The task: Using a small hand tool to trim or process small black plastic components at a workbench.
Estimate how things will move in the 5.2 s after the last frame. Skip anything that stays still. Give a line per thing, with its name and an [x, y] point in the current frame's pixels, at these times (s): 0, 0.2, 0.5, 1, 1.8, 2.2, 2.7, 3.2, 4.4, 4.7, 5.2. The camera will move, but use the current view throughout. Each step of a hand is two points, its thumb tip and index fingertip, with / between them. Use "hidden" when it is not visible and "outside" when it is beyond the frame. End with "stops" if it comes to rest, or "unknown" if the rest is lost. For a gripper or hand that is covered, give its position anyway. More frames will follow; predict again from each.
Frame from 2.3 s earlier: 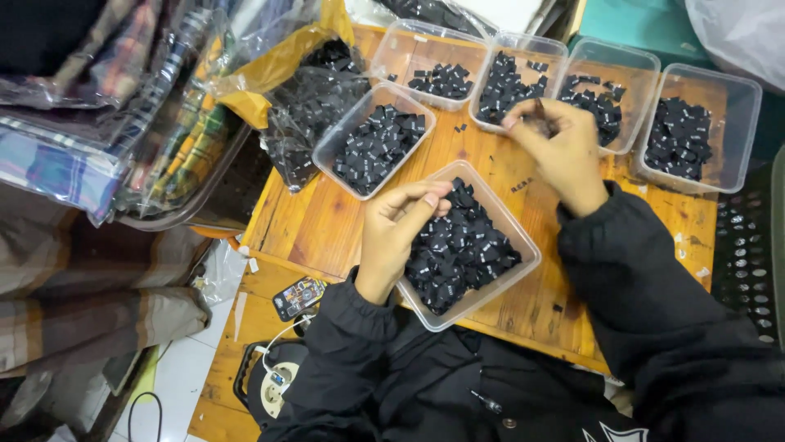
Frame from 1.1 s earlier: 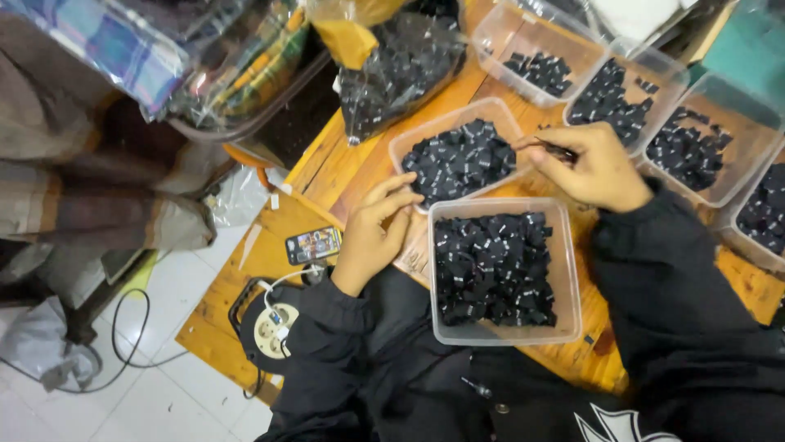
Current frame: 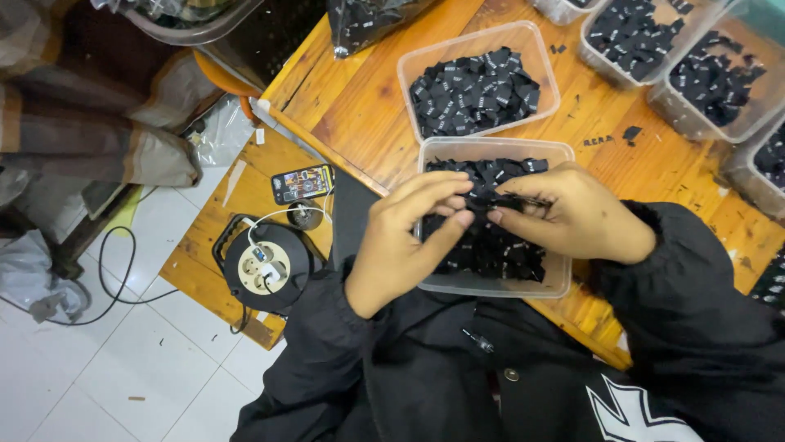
black thread snips: [525, 200] [537, 203] [547, 184] [551, 178] [556, 171] [555, 172] [550, 181] [549, 175] [560, 161] [557, 164] [537, 170]
small black fabric label: [481, 200] [494, 200] [505, 190] [500, 190] [497, 190] [506, 196] [504, 205] [501, 197] [518, 195] [511, 202] [499, 190]
left hand: [469, 213]/[472, 188] [495, 218]/[492, 185] [493, 197]/[493, 184] [482, 189]/[488, 187] [474, 194]/[481, 193] [497, 214]/[495, 190] [487, 204]/[501, 196] [487, 198]/[497, 189] [490, 212]/[499, 212] [511, 227]/[502, 202] [494, 197]/[498, 192]
right hand: [493, 214]/[486, 207] [501, 207]/[520, 229] [518, 189]/[544, 217] [513, 188]/[533, 212] [512, 197]/[508, 182] [516, 196]/[511, 191] [508, 203]/[508, 211] [505, 212]/[501, 182] [521, 185]/[520, 171] [516, 188]/[513, 173] [521, 174]/[505, 201]

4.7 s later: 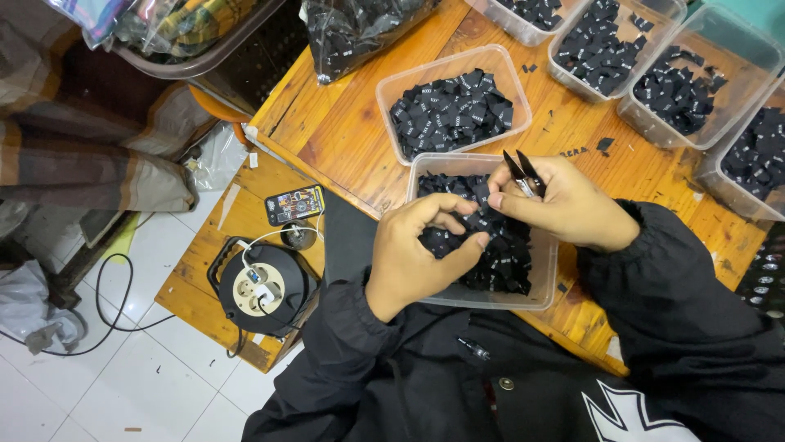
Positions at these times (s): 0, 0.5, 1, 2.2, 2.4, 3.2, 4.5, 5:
black thread snips: [525, 176] [505, 182] [521, 180] [523, 184] [521, 187] [522, 184] [490, 201] [490, 201]
small black fabric label: [485, 214] [470, 203] [478, 208] [477, 213] [482, 217] [477, 212] [479, 203] [478, 203]
left hand: [483, 238]/[472, 214] [467, 209]/[469, 204] [469, 220]/[476, 207] [465, 205]/[471, 198] [474, 217]/[468, 191] [462, 213]/[468, 185] [475, 207]/[480, 205] [478, 207]/[480, 205]
right hand: [488, 200]/[484, 186] [491, 187]/[478, 212] [483, 208]/[474, 202] [490, 222]/[489, 212] [487, 219]/[487, 210] [484, 210]/[482, 203] [489, 188]/[505, 231] [488, 190]/[510, 226]

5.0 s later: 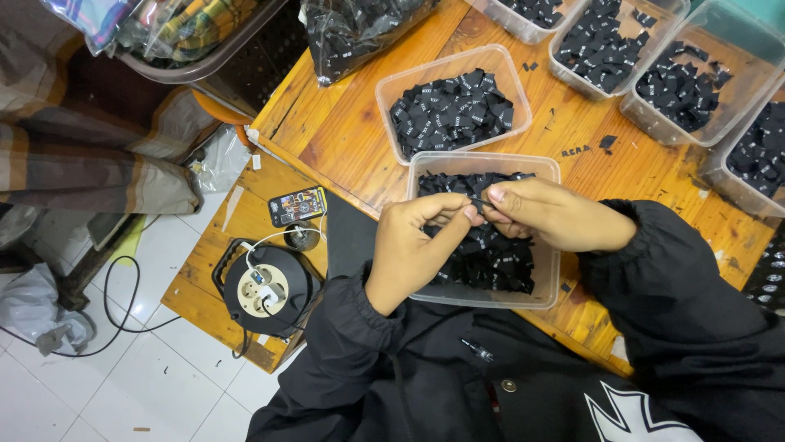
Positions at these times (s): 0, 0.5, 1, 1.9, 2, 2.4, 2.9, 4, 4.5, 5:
black thread snips: [489, 201] [489, 202] [513, 191] [499, 191] [499, 191] [496, 190] [495, 191] [519, 180] [549, 183] outside
small black fabric label: [477, 204] [478, 204] [480, 205] [478, 190] [477, 190] [477, 193] [476, 193] [478, 204] [515, 196] hidden
left hand: [477, 208]/[479, 205] [476, 209]/[478, 201] [474, 211]/[477, 197] [472, 205]/[473, 194] [473, 206]/[475, 193] [474, 207]/[476, 193] [474, 207]/[476, 195] [468, 212]/[475, 202] [486, 275]/[489, 237] [509, 233]/[513, 228]
right hand: [487, 190]/[509, 226] [486, 190]/[511, 229] [475, 226]/[476, 215] [500, 175]/[490, 216] [501, 173]/[498, 217] [498, 173]/[505, 218] [494, 174]/[510, 218] [479, 198]/[481, 198] [512, 198]/[510, 196] outside

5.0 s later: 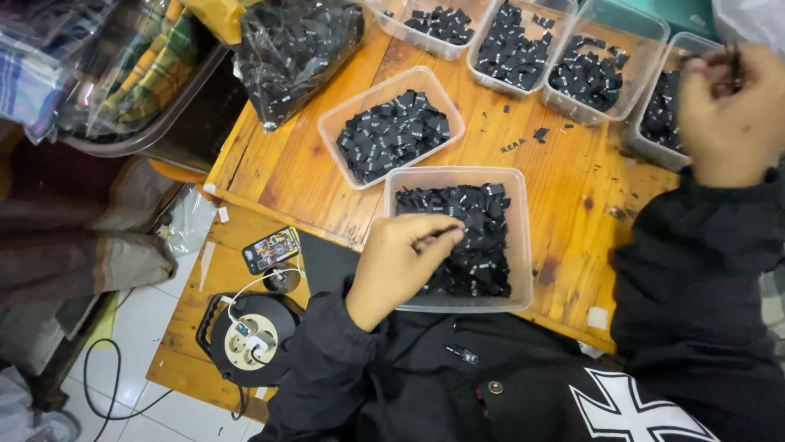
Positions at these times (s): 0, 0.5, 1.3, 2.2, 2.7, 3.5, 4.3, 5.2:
black thread snips: [734, 69] [756, 70] [512, 222] [512, 202] [479, 235] [499, 210] [475, 241] [465, 246]
small black fabric label: [446, 231] [460, 235] [447, 236] [460, 224] [458, 216] [463, 231] [456, 235] [457, 244]
left hand: [457, 233]/[461, 228] [445, 234]/[457, 219] [438, 236]/[447, 218] [453, 222]/[457, 218] [453, 223]/[452, 213] [453, 232]/[449, 218] [462, 249]/[457, 250] [463, 260]/[457, 262]
right hand: [702, 63]/[707, 74] [734, 52]/[742, 52] [472, 243]/[468, 224] [496, 223]/[491, 204] [483, 221]/[468, 254] [473, 239]/[472, 231] [473, 224]/[464, 266] [465, 226]/[485, 270]

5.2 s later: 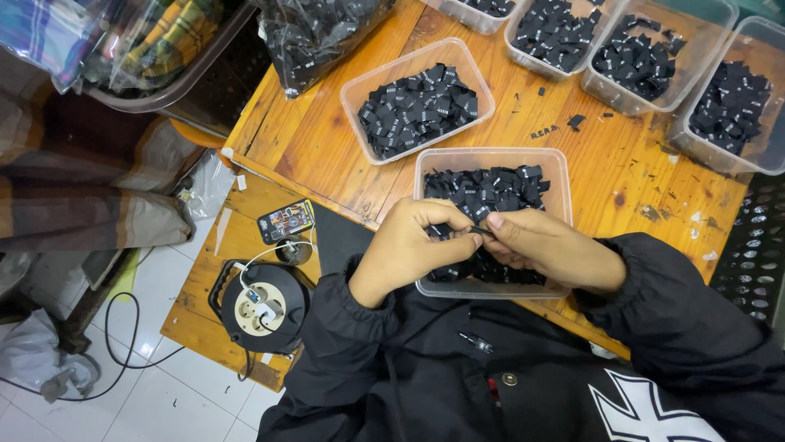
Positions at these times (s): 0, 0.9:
black thread snips: [486, 231] [528, 201]
left hand: [482, 245]/[476, 246] [480, 229]/[487, 225]
right hand: [488, 210]/[504, 258] [497, 216]/[494, 212]

